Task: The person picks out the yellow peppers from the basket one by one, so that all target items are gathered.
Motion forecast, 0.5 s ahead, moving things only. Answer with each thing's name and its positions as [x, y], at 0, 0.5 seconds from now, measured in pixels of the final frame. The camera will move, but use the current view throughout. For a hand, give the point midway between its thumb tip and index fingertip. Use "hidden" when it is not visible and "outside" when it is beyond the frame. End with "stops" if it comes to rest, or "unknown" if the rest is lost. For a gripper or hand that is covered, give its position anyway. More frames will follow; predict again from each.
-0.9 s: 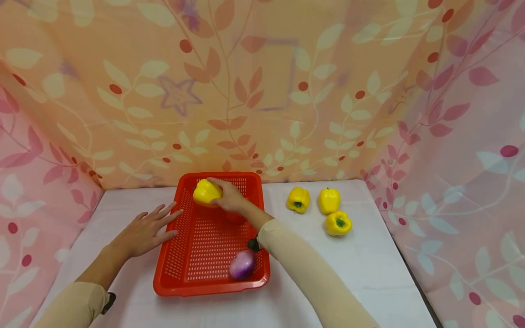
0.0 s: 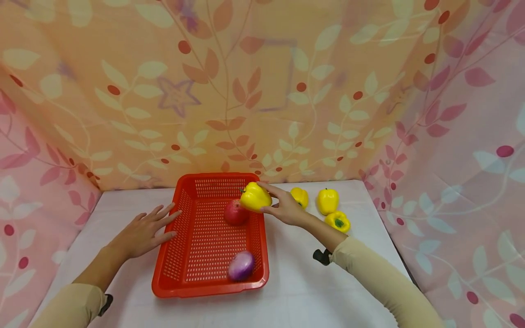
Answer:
yellow bell pepper: [255, 198] [283, 203]
right hand: [257, 197] [285, 203]

